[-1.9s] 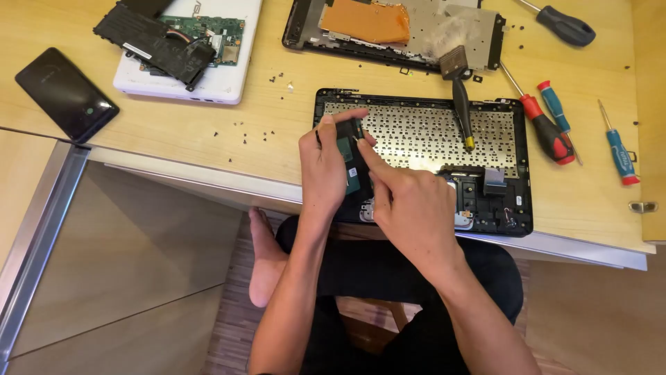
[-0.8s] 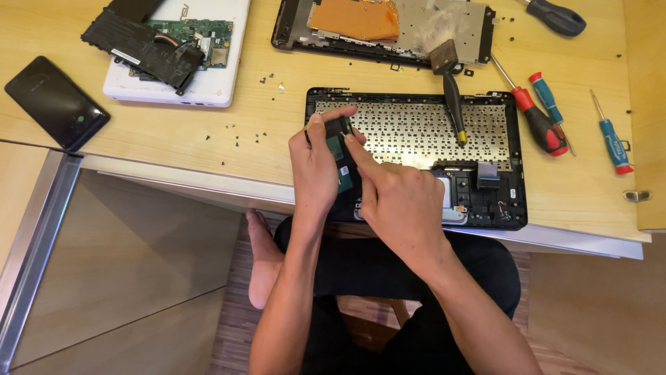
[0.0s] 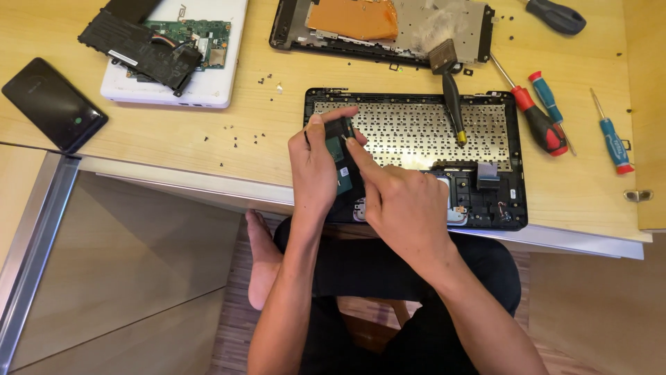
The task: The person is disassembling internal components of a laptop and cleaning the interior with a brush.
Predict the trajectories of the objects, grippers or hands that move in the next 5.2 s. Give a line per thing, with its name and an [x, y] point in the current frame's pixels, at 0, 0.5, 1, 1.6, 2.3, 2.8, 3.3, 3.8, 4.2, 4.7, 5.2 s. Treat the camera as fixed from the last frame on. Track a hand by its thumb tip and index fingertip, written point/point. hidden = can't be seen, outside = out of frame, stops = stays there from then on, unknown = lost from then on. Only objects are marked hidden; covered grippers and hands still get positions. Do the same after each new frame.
small blue precision screwdriver: [344, 136] [345, 151] [342, 136] [346, 142] [339, 133] [342, 138] [345, 143] [362, 180] [357, 183] [357, 178] [362, 194]
right hand: [370, 172]/[349, 147] [370, 182]/[348, 161] [369, 169]/[348, 145] [371, 176]/[350, 151] [363, 166]/[342, 140] [364, 154]/[344, 123] [370, 178]/[351, 151] [383, 218]/[366, 190] [384, 218]/[364, 186] [383, 214]/[362, 183] [381, 236]/[367, 200]

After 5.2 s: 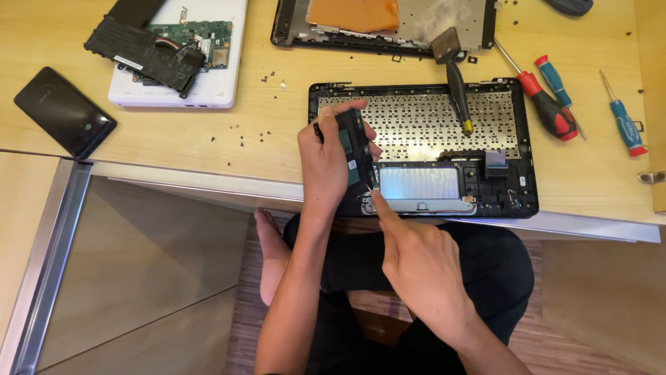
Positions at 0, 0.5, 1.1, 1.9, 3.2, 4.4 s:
small blue precision screwdriver: [370, 189] [366, 174] [369, 183] [364, 171] stops
right hand: [392, 231]/[376, 195] [395, 218]/[373, 181] [394, 222]/[372, 187] [390, 211]/[368, 175] [393, 209]/[369, 175] [393, 205]/[369, 173]

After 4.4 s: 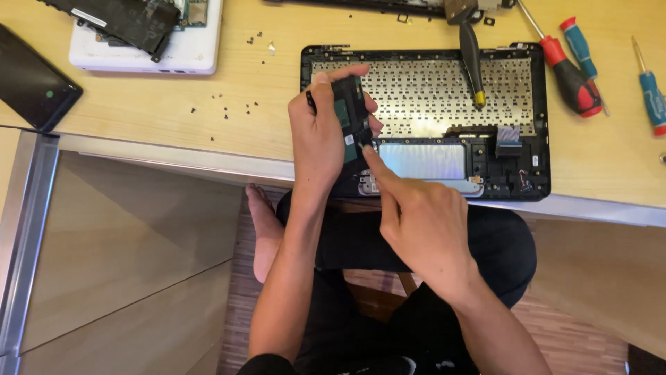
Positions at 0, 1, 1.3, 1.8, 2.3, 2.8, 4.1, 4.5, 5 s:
black and green touchpad board: [351, 121] [349, 123] [349, 122] [349, 124] [349, 122] [352, 122] [351, 125] [349, 128] [321, 88]
small blue precision screwdriver: [362, 146] [360, 134] [360, 136] [361, 149] [361, 143] [366, 166] [405, 229] [457, 262] [464, 270]
left hand: [324, 74]/[369, 73] [319, 75]/[364, 76] [319, 75]/[367, 73] [319, 76]/[367, 75] [319, 76]/[367, 74] [322, 73]/[368, 73] [319, 78]/[366, 76] [330, 89]/[351, 53] [285, 38]/[314, 20]
right hand: [393, 186]/[367, 151] [389, 177]/[362, 138] [390, 177]/[363, 140] [392, 191]/[366, 154] [389, 183]/[364, 147] [393, 203]/[372, 170] [388, 213]/[376, 177] [449, 263]/[448, 226] [451, 263]/[441, 230]

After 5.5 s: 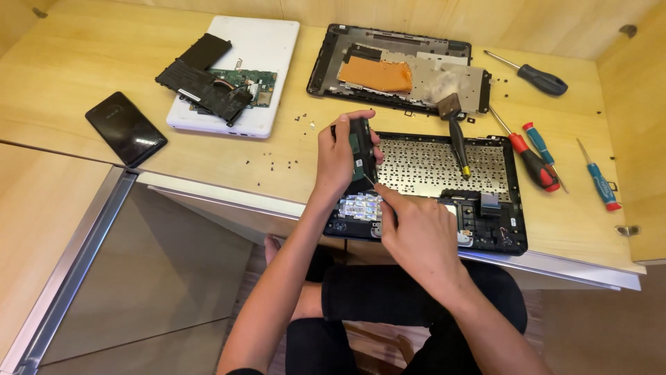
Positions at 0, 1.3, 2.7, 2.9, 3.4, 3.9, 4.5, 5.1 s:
right hand: [386, 206]/[375, 192] [389, 201]/[379, 190] [385, 196]/[379, 182] [385, 211]/[377, 194] [384, 203]/[377, 187] [387, 195]/[380, 178] [386, 196]/[378, 180] [387, 203]/[380, 186]

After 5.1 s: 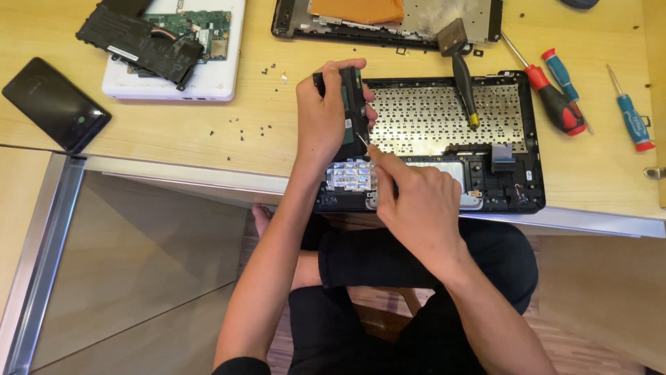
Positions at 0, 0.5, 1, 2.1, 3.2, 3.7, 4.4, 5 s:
small blue precision screwdriver: [364, 142] [361, 127] [359, 133] [358, 114] [363, 128] [361, 115] [361, 121] [359, 120]
right hand: [383, 170]/[372, 149] [380, 155]/[371, 137] [381, 163]/[367, 141] [378, 145]/[364, 119] [388, 160]/[369, 132] [386, 147]/[367, 119] [385, 155]/[368, 127] [382, 155]/[366, 126]

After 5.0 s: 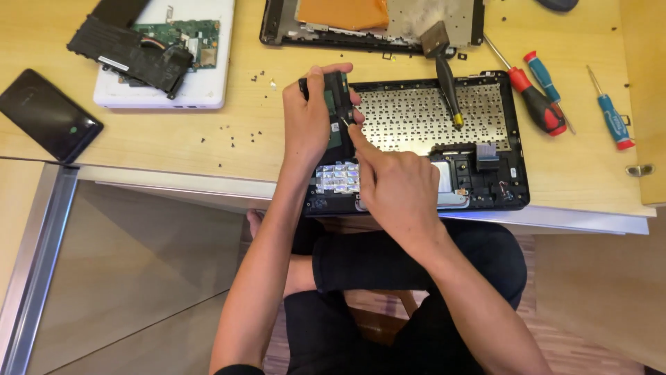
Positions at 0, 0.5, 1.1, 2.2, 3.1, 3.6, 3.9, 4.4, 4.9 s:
small blue precision screwdriver: [347, 123] [343, 94] [339, 100] [340, 82] [347, 128] [347, 112] [348, 115] [349, 130] [344, 124]
right hand: [371, 157]/[353, 128] [363, 123]/[349, 97] [361, 132]/[346, 108] [359, 115]/[343, 88] [369, 159]/[353, 136] [368, 141]/[353, 117] [370, 144]/[355, 119] [374, 164]/[355, 134] [367, 158]/[351, 134]

